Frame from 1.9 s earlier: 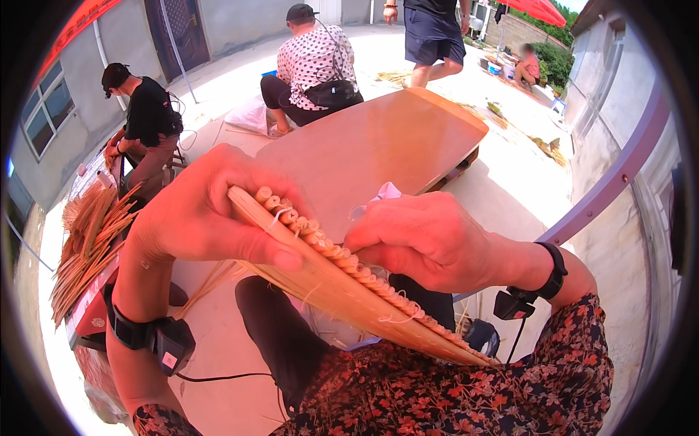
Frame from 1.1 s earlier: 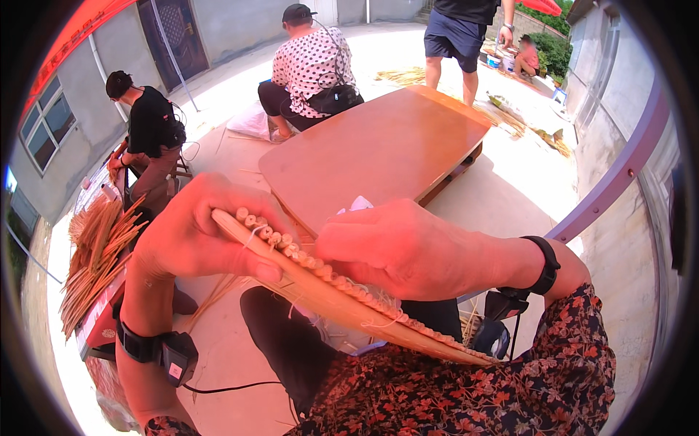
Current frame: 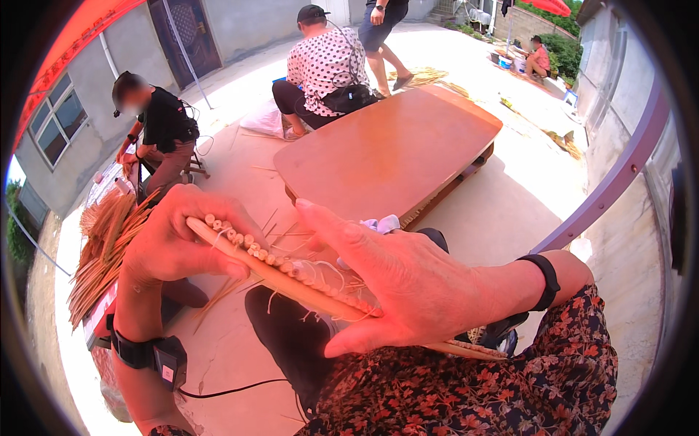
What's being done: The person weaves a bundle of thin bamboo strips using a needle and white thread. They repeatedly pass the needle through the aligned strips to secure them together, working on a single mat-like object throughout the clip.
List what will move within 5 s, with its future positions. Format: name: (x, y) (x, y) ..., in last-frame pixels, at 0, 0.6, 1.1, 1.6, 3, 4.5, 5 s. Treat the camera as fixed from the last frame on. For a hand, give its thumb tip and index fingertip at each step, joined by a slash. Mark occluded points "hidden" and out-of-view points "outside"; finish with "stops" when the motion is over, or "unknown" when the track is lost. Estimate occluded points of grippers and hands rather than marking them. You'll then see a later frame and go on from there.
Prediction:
bamboo strip mat: (317, 296) (258, 331) (313, 230) (366, 233) (350, 201) (361, 220) (356, 216)
white thread: (322, 272) (203, 361) (313, 262) (373, 252) (367, 247) (368, 262) (381, 327)
left hand: (249, 282)/(257, 244) (188, 431)/(145, 400) (317, 323)/(309, 312) (374, 311)/(379, 294) (379, 309)/(377, 286) (375, 302)/(378, 281) (372, 295)/(358, 271)
right hand: (332, 338)/(312, 209) (307, 325)/(277, 319) (364, 216)/(345, 214) (442, 255)/(437, 226) (389, 304)/(378, 284) (453, 234)/(448, 241) (461, 308)/(462, 314)

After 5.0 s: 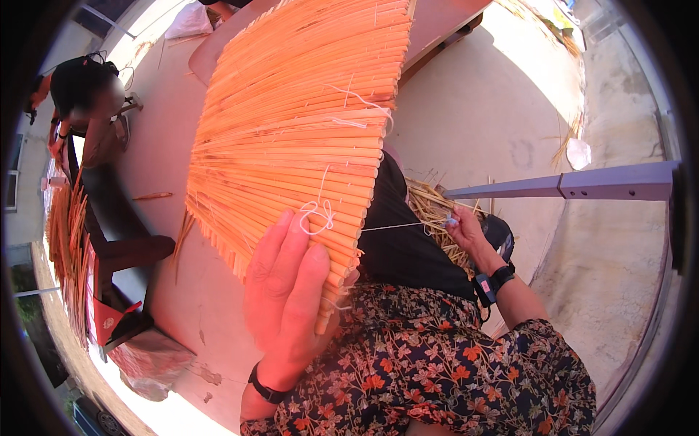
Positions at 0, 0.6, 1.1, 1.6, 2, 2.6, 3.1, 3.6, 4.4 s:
bamboo strip mat: (295, 131) (318, 144) (320, 150) (305, 119) (119, 126) (72, 142) (70, 145) (247, 141) (339, 179)
sewing needle: hidden hidden hidden (414, 149) (262, 199) (26, 263) (29, 264) (292, 290) hidden
white thread: (366, 229) (363, 215) (411, 222) (389, 189) (303, 163) hidden hidden hidden hidden
left hand: (345, 265)/(314, 240) (354, 258)/(357, 239) (360, 261)/(363, 243) (326, 254)/(308, 223) (74, 275)/(58, 235) (34, 307)/(33, 273) (38, 308)/(36, 271) (279, 320)/(223, 291) (354, 320)/(346, 309)
right hand: (455, 204)/(457, 211) (398, 196)/(390, 211) (430, 163)/(430, 171) (420, 151)/(415, 157) (302, 210)/(303, 210) (68, 280)/(45, 256) (72, 276)/(50, 258) (318, 288)/(293, 288) (394, 309)/(387, 308)

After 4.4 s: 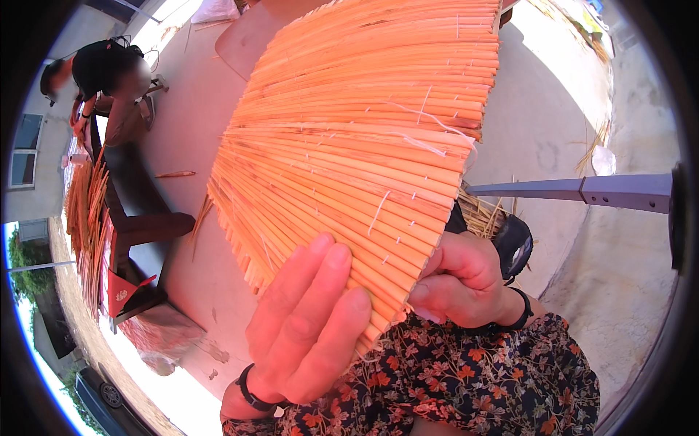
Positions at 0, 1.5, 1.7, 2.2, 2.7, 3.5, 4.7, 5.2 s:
bamboo strip mat: (355, 153) (360, 144) (363, 147) (365, 145) (367, 143) (365, 124) (315, 157) (289, 168)
sewing needle: hidden hidden hidden hidden hidden hidden (357, 239) (333, 150)
left hand: (362, 300)/(353, 285) (377, 294)/(392, 280) (374, 297)/(392, 286) (377, 292)/(391, 276) (381, 275)/(384, 232) (372, 263)/(381, 223) (343, 262)/(351, 235) (347, 272)/(358, 242)
right hand: (404, 292)/(398, 290) (414, 272)/(413, 270) (412, 274)/(411, 275) (415, 266)/(406, 263) (425, 248)/(408, 240) (421, 209)/(391, 199) (366, 242)/(380, 234) (316, 158)/(331, 178)

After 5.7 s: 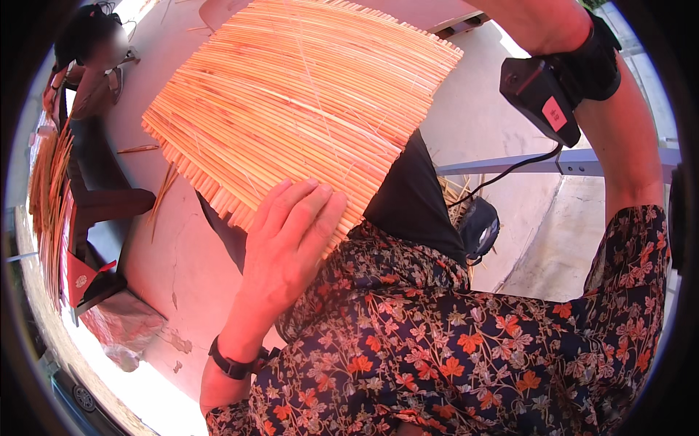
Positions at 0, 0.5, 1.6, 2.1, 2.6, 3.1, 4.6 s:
bamboo strip mat: (297, 114) (321, 97) (319, 111) (317, 112) (316, 113) (314, 117) (309, 127)
sewing needle: hidden hidden hidden hidden hidden (355, 184) (360, 215)
white thread: (317, 104) (323, 121) (305, 133) (301, 132) (304, 133) (305, 130) (300, 135)
left hand: (330, 238)/(336, 199) (334, 140)/(338, 157) (304, 140)/(303, 140) (318, 219)/(331, 193) (321, 219)/(339, 190) (323, 225)/(336, 201) (319, 226)/(318, 232)

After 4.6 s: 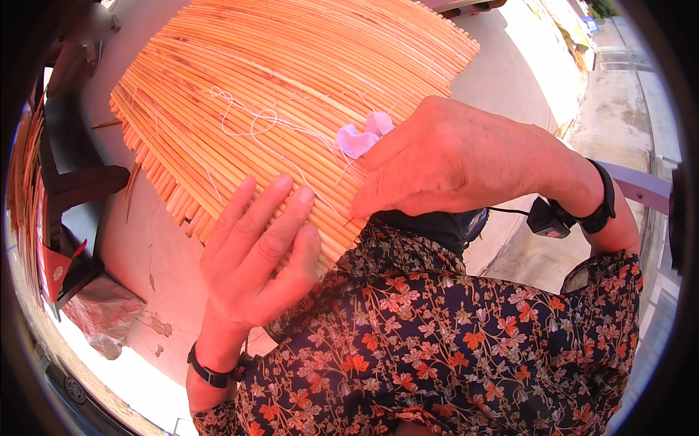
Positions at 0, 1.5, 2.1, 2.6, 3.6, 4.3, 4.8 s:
bamboo strip mat: (284, 109) (302, 156) outside outside hidden (402, 87) (408, 80)
sewing needle: (349, 220) (422, 235) hidden hidden hidden hidden hidden
white thread: (273, 122) (514, 216) hidden hidden hidden (409, 115) (414, 116)
left hand: (300, 228)/(300, 238) (310, 276)/(249, 167) unknown
right hand: (395, 213)/(386, 207) (502, 183)/(434, 216) unknown

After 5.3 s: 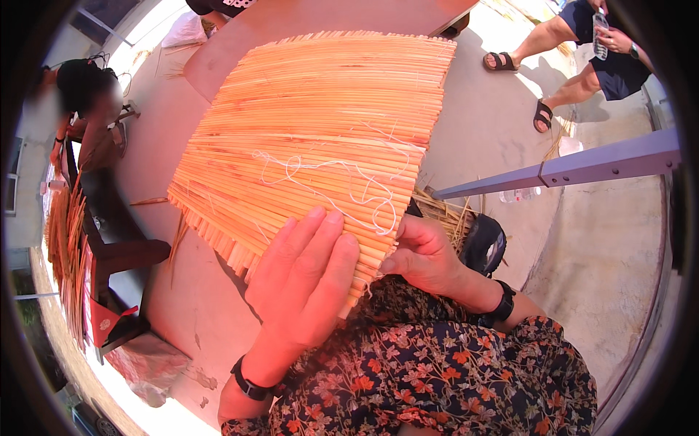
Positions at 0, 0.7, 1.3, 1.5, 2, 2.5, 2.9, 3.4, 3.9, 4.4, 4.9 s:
bamboo strip mat: (311, 147) (308, 131) (313, 148) (310, 146) (310, 154) (314, 153) (317, 152) (325, 155) (332, 159) stops
sewing needle: hidden hidden hidden hidden hidden (431, 177) (419, 185) (415, 195) (424, 206) (420, 217) hidden
white thread: (349, 180) (308, 199) (350, 216) (348, 218) (385, 257) (400, 225) (399, 248) (398, 248) (402, 239) (404, 240) (395, 263)
left hand: (345, 263)/(348, 238) (331, 247)/(304, 210) (345, 254)/(336, 227) (332, 253)/(333, 226) (331, 254)/(332, 227) (339, 252)/(340, 231) (341, 248)/(343, 240) (359, 262)/(352, 239) (357, 268)/(361, 257) (368, 262)/(376, 249) (362, 266)/(373, 246)
right hand: (377, 259)/(370, 249) (391, 268)/(398, 265) (473, 150)/(464, 160) (462, 226)/(457, 238) (459, 234)/(461, 237) (436, 176)/(431, 185) (427, 185)/(427, 199) (426, 196)/(422, 203) (432, 207)/(429, 212) (428, 216)/(426, 221) (400, 226)/(392, 247)

